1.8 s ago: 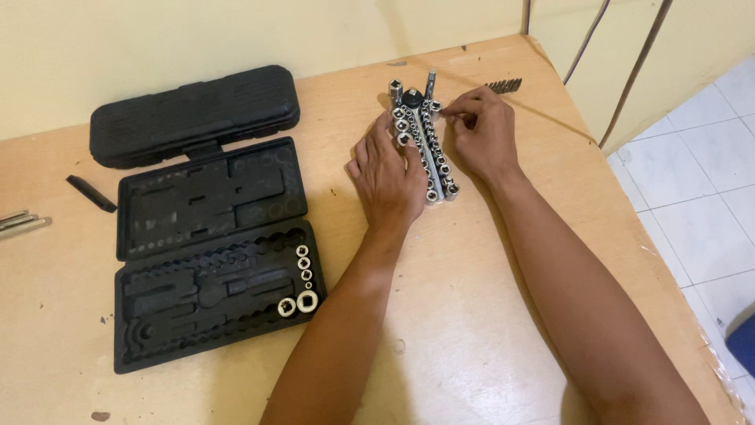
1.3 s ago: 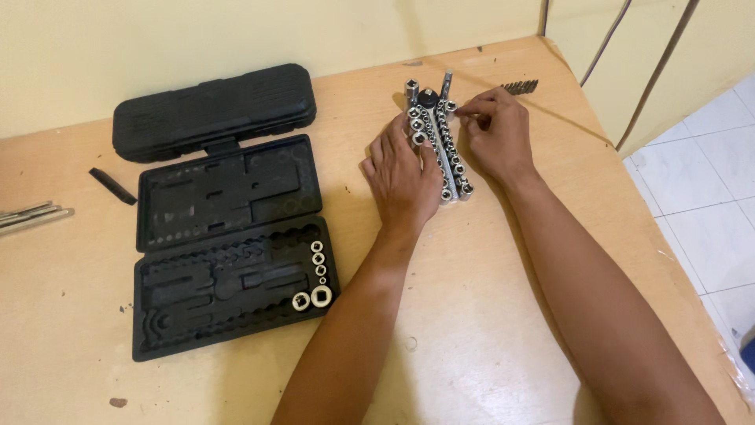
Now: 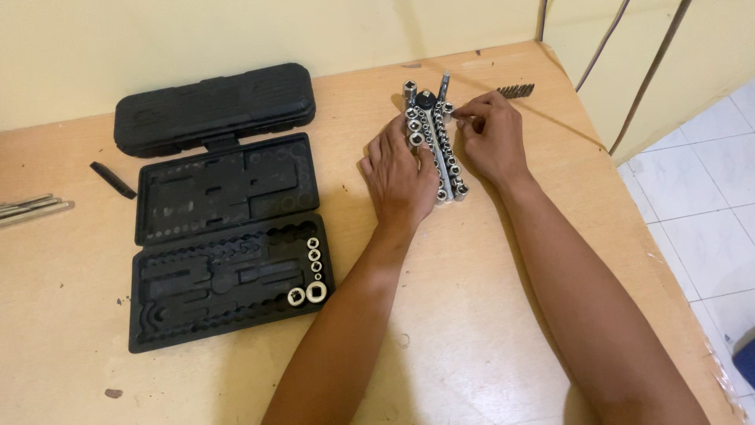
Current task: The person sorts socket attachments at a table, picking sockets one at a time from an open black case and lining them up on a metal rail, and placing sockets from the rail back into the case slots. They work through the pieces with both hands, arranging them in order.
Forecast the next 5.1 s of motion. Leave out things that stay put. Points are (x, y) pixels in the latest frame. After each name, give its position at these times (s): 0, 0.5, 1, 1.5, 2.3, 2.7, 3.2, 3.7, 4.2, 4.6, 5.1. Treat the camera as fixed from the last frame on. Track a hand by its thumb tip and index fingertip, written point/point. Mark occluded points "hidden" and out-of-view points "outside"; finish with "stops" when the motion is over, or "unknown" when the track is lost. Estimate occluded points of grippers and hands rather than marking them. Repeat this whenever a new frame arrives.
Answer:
medium chrome socket: (296, 296) (296, 296) (296, 296) (296, 296) (300, 280) (306, 283) (388, 224) (481, 141) (475, 113) (465, 121) (460, 119)
left hand: (425, 147)/(402, 113) (422, 148)/(396, 116) (417, 215)/(410, 167) (262, 311)/(254, 278) (257, 313)/(236, 277) (256, 310)/(237, 276) (303, 329)/(301, 295) (433, 212)/(406, 172) (418, 147)/(395, 123) (428, 151)/(394, 119) (428, 150)/(392, 120)
right hand: (464, 121)/(455, 114) (462, 124)/(462, 105) (469, 155)/(483, 116) (312, 295)/(313, 268) (304, 286)/(304, 274) (304, 287)/(309, 273) (383, 223)/(396, 219) (489, 138)/(487, 123) (478, 115)/(485, 104) (463, 125)/(473, 105) (475, 124)/(475, 122)

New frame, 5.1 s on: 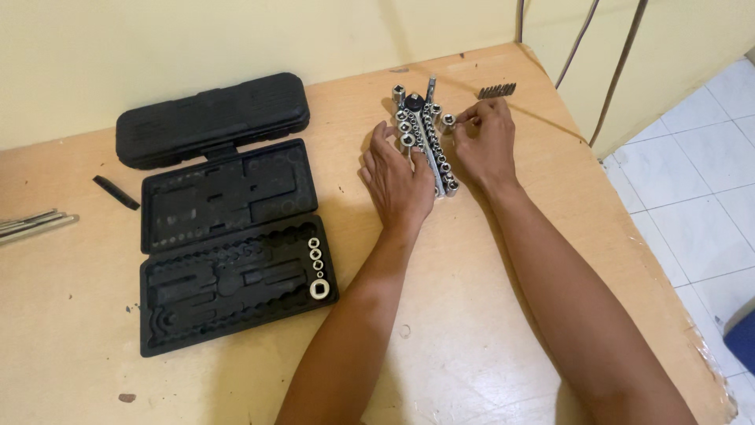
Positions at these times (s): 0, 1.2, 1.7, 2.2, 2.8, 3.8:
right hand: (462, 126)/(462, 123) (449, 129)/(451, 127) (455, 141)/(446, 113) (452, 137)/(450, 122) (446, 134)/(450, 123) (443, 134)/(445, 114)

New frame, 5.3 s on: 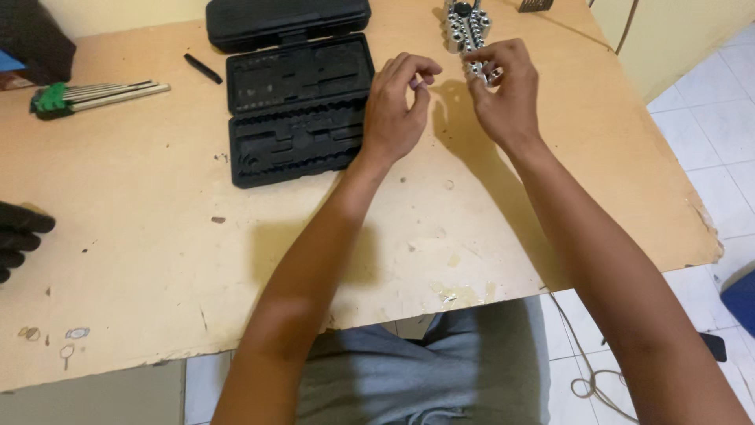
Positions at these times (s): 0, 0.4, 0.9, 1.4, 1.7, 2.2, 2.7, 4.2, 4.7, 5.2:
large chrome socket: hidden hidden (383, 130) (382, 129) (384, 130) (394, 115) hidden (493, 41) stops
left hand: (421, 88)/(434, 73) (344, 153)/(345, 127) (323, 164)/(327, 144) (319, 163)/(327, 143) (319, 163)/(327, 145) (319, 164)/(327, 144) (347, 164)/(362, 142) (456, 78)/(438, 37) (464, 71)/(442, 43) (464, 68)/(444, 42)
right hand: (471, 73)/(467, 60) (375, 126)/(376, 120) (382, 135)/(383, 126) (377, 142)/(380, 125) (378, 140)/(383, 126) (396, 115)/(399, 111) (457, 59)/(454, 81) (495, 45)/(496, 28) stops

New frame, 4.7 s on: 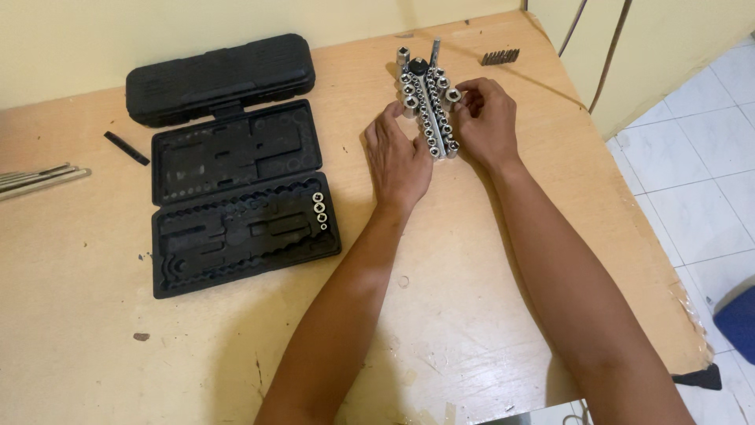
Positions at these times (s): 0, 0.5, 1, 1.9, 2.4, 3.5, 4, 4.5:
left hand: (421, 136)/(395, 106) (421, 133)/(397, 104) (423, 135)/(397, 103) (422, 137)/(397, 103) (422, 138)/(396, 104) (420, 144)/(435, 138) (280, 235)/(288, 219) (283, 231)/(275, 202)
right hand: (460, 107)/(459, 92) (457, 103)/(457, 88) (455, 105)/(457, 90) (450, 109)/(455, 91) (451, 107)/(452, 92) (460, 99)/(452, 94) (330, 202)/(316, 189) (336, 182)/(318, 173)

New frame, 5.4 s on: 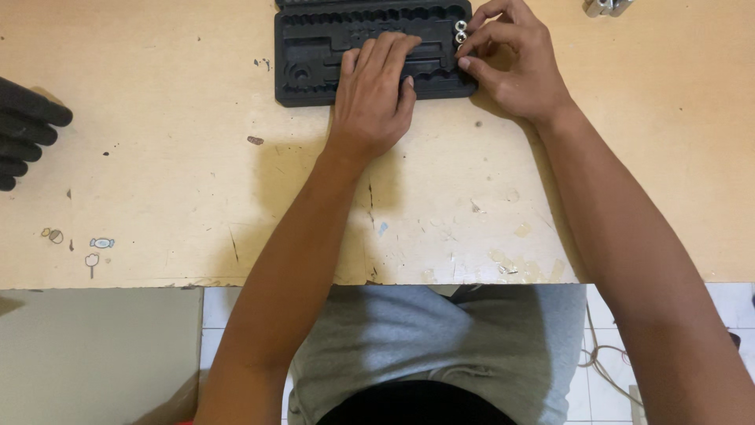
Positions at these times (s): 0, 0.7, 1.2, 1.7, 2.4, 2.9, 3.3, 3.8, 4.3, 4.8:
tiny chrome socket: (460, 57) (465, 53) (484, 45) (615, 19) (617, 28) (620, 29) (620, 25) (616, 24) stops
left hand: (406, 83)/(413, 41) (406, 81)/(414, 36) (406, 83)/(414, 40) (501, 102)/(534, 71) (583, 62)/(596, 42) (578, 70)/(595, 43) (578, 74)/(601, 36) (578, 78)/(600, 31) stops
right hand: (462, 63)/(465, 60) (465, 56)/(472, 50) (480, 32)/(490, 32) (616, 16)/(622, 16) (615, 30)/(627, 24) (620, 39)/(630, 21) (620, 35)/(637, 24) (621, 29)/(637, 25) stops

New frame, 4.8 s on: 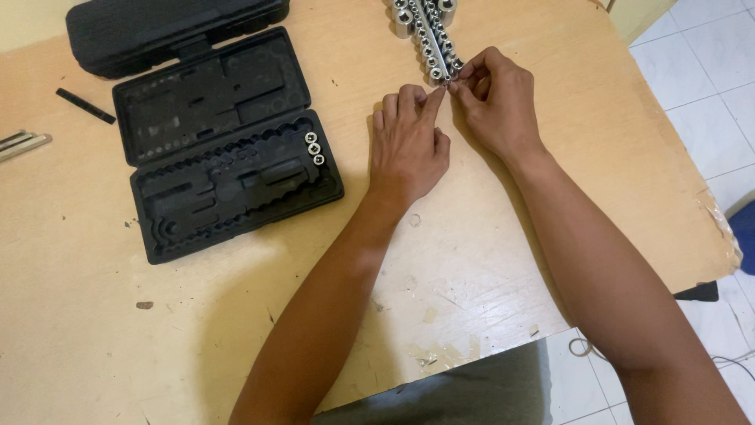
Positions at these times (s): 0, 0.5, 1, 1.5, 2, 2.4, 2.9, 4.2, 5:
small chrome socket: (319, 159) (319, 159) (319, 159) (319, 159) (314, 156) (317, 148) (337, 138) (447, 97) (446, 95)
left hand: (437, 135)/(437, 89) (432, 129)/(449, 96) (323, 181)/(332, 152) (292, 184)/(278, 145) (296, 180)/(284, 146) (295, 183)/(285, 147) (334, 204)/(332, 160) (437, 155)/(429, 108) (440, 153)/(431, 100)
right hand: (454, 83)/(466, 77) (455, 74)/(468, 72) (395, 133)/(398, 118) (308, 161)/(325, 144) (317, 165)/(324, 153) (320, 154)/(325, 143) (341, 136)/(346, 129) (448, 99)/(454, 91) (450, 101)/(461, 95)

